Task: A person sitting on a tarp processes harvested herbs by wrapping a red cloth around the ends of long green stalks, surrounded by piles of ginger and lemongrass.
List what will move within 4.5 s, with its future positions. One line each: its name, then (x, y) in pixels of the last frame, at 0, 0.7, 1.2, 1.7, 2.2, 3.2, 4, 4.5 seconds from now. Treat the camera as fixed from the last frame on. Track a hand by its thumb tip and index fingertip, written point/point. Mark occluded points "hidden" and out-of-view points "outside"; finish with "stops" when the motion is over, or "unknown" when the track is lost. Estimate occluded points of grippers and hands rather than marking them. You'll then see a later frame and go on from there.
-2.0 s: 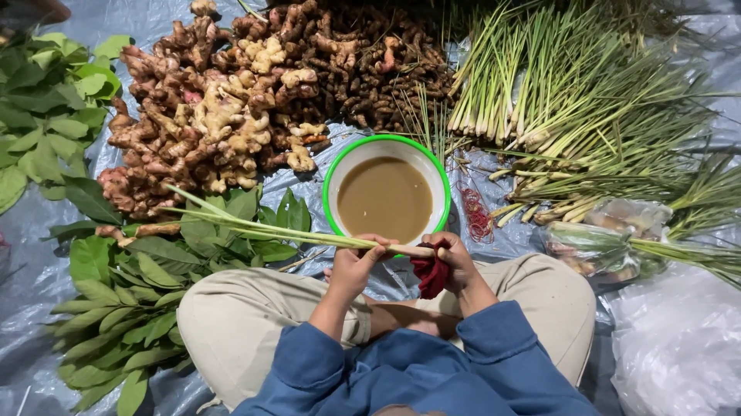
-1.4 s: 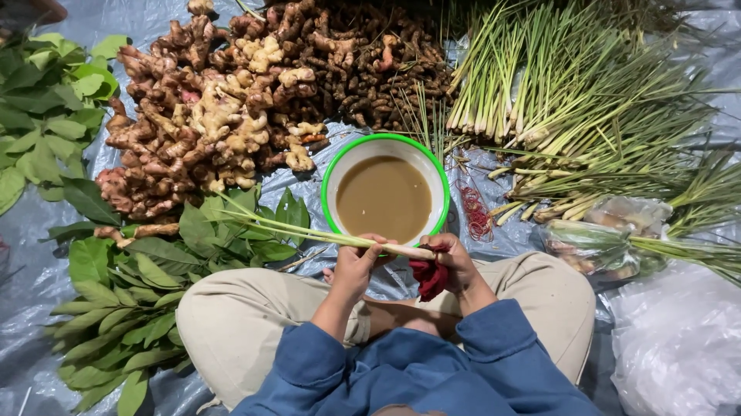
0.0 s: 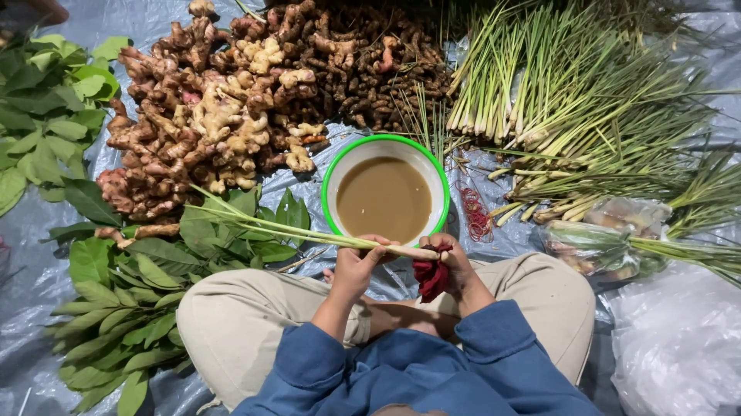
lemongrass stalk: (315, 236) (311, 219) (303, 209) (303, 204) (300, 199) (298, 209) stops
red cloth: (431, 274) (415, 269) (425, 235) (413, 230) (411, 233) (416, 229) (403, 249) (415, 235)
left hand: (386, 246)/(388, 242) (364, 237)/(372, 237) (373, 241)/(376, 231) (395, 255)/(397, 250) (398, 257)/(400, 250) (392, 260)/(390, 255) (396, 262)/(395, 258) (381, 249)/(383, 246)
right hand: (442, 253)/(436, 254) (428, 241)/(420, 250) (456, 218)/(431, 222) (434, 231)/(422, 218) (424, 232)/(417, 219) (419, 235)/(429, 230) (409, 256)/(406, 241) (414, 237)/(425, 231)

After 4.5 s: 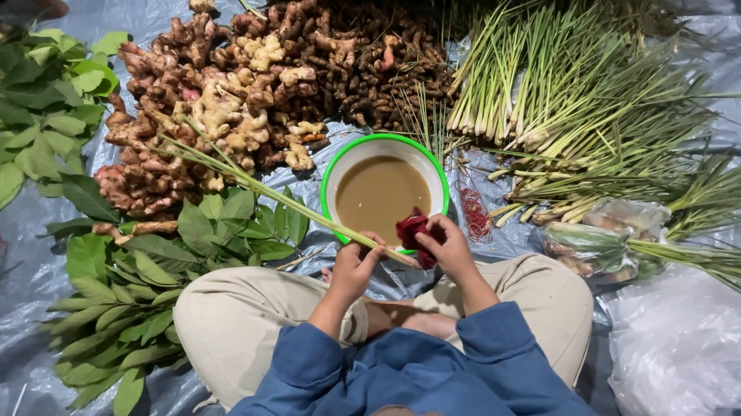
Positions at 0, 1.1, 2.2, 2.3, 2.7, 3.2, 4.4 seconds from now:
lemongrass stalk: (295, 206) (321, 178) (347, 176) (345, 177) (326, 182) (325, 181) (323, 189)
red cloth: (417, 236) (401, 275) (399, 267) (398, 268) (389, 271) (389, 270) (403, 258)
left hand: (383, 249)/(384, 246) (382, 246)/(377, 231) (386, 245)/(392, 243) (382, 242)/(388, 243) (363, 232)/(367, 231) (364, 233)/(368, 230) (361, 234)/(365, 220)
right hand: (415, 237)/(426, 232) (396, 279)/(402, 280) (388, 263)/(389, 258) (390, 266)/(390, 254) (447, 224)/(449, 192) (436, 227)/(436, 205) (405, 254)/(397, 245)

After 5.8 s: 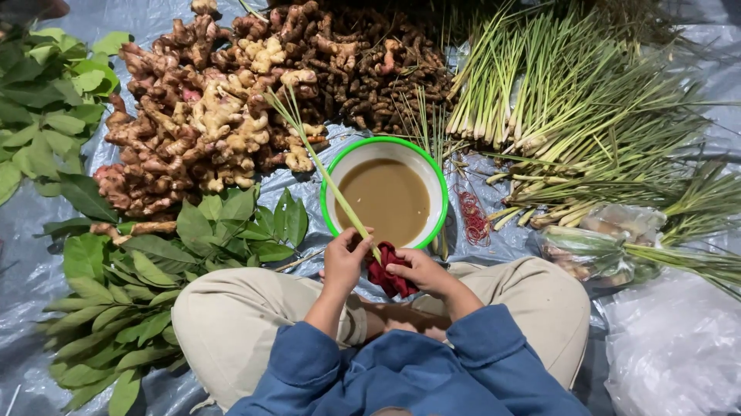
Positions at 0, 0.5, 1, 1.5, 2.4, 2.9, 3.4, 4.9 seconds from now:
lemongrass stalk: (331, 185) (324, 187) (331, 187) (339, 181) (342, 187) (338, 192) (373, 213) (432, 203)
red cloth: (390, 272) (389, 275) (394, 280) (394, 281) (394, 276) (394, 284) (392, 284) (417, 242)
left hand: (371, 241)/(372, 232) (364, 236)/(365, 226) (369, 240)/(369, 232) (376, 243)/(375, 237) (373, 240)/(376, 238) (363, 233)/(365, 234) (382, 243)/(379, 241) (402, 272)/(400, 270)
right hand: (388, 268)/(384, 268) (387, 272)/(383, 271) (387, 275)/(388, 276) (388, 276)/(391, 279) (388, 267)/(391, 272) (386, 279)/(392, 282) (384, 277)/(388, 280) (423, 230)/(423, 234)

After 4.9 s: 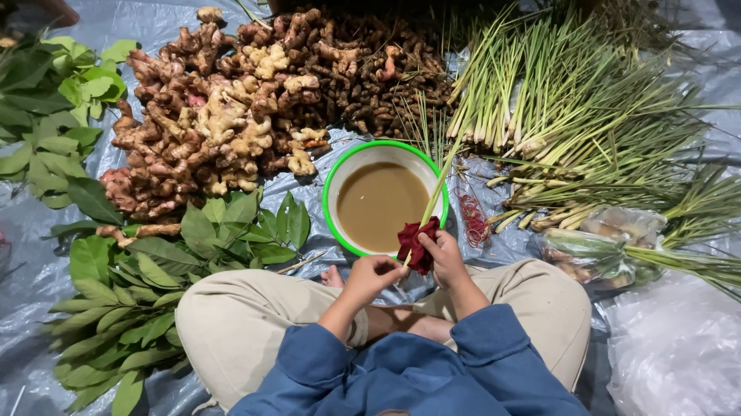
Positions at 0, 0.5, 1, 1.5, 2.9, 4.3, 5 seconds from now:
lemongrass stalk: (432, 205) (422, 203) (432, 196) (437, 209) (422, 220) (423, 255) (423, 261)
red cloth: (417, 244) (413, 250) (420, 246) (428, 242) (414, 249) (452, 228) (465, 224)
left hand: (403, 273)/(401, 271) (409, 290)/(405, 287) (410, 298)/(404, 299) (410, 309)/(401, 307) (403, 282)/(403, 282) (388, 298)/(382, 301) (381, 303)/(380, 305)
right hand: (423, 232)/(423, 236) (417, 238)/(418, 244) (423, 231)/(425, 238) (433, 226)/(437, 233) (419, 235)/(421, 238) (463, 218)/(462, 219) (478, 215)/(478, 222)

